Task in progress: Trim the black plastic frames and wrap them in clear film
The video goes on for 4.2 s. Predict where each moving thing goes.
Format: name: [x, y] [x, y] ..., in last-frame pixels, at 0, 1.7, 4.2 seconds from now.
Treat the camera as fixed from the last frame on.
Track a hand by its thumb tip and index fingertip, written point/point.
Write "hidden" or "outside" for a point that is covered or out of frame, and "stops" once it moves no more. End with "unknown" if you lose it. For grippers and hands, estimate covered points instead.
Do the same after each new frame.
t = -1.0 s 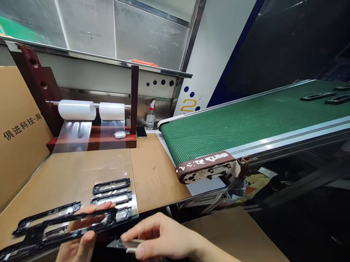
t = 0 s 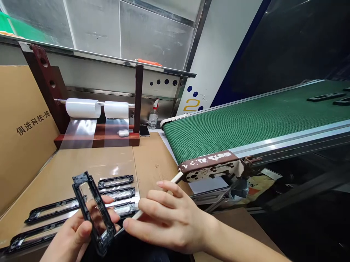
silver craft knife: [149, 205] [163, 159] [149, 159]
black plastic frame: [94, 213] [112, 210] [69, 219]
left hand: [91, 215]/[107, 200] [117, 220]/[115, 198] [17, 178]/[39, 171]
right hand: [139, 218]/[129, 222] [161, 169]/[156, 169] [91, 238]/[94, 218]

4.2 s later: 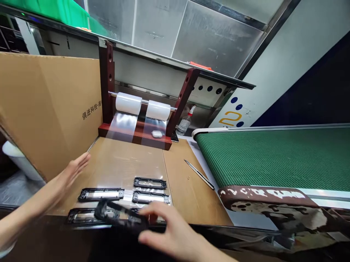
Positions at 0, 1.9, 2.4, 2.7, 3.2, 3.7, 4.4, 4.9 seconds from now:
silver craft knife: [199, 175] [198, 172] [199, 172] [195, 184] [167, 196] [161, 199] stops
black plastic frame: [121, 217] hidden hidden [107, 178] stops
right hand: [137, 243]/[137, 220] [198, 175]/[194, 169] [192, 172]/[188, 166] [188, 186]/[182, 179] [157, 210]/[152, 202] [151, 209]/[148, 202] [153, 210]/[146, 201] [156, 210]/[147, 201]

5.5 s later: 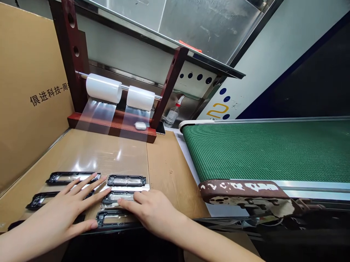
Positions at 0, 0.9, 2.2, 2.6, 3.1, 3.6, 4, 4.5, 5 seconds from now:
silver craft knife: [128, 203] [146, 206] [127, 185] [132, 185] [149, 188] [169, 187] [105, 202] [59, 204] [77, 203]
left hand: [98, 216]/[113, 189] [97, 216]/[113, 189] [107, 193]/[115, 172] [107, 193]/[115, 173] [106, 193]/[114, 173] [101, 189]/[112, 169] [30, 203]/[50, 179] [24, 217]/[45, 187] [22, 219]/[44, 188]
right hand: [131, 208]/[120, 201] [152, 208]/[138, 202] [128, 189]/[119, 183] [133, 189]/[124, 184] [150, 191]/[141, 185] [175, 189]/[164, 185] [110, 210]/[97, 198] [62, 211]/[47, 201] [82, 210]/[70, 202]

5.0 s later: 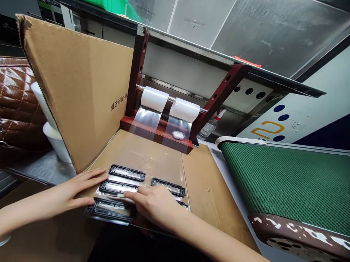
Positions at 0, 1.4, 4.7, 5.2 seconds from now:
silver craft knife: [131, 196] [124, 178] hidden hidden
left hand: [93, 197]/[106, 176] [103, 178]/[111, 164] unknown
right hand: [135, 204]/[126, 194] [130, 179]/[122, 174] unknown

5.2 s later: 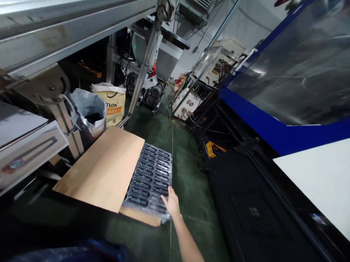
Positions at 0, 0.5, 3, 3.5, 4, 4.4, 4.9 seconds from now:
right hand: [163, 196]/[167, 188] [61, 220]/[64, 199] [163, 204]/[166, 195] [132, 195]/[143, 182] unknown

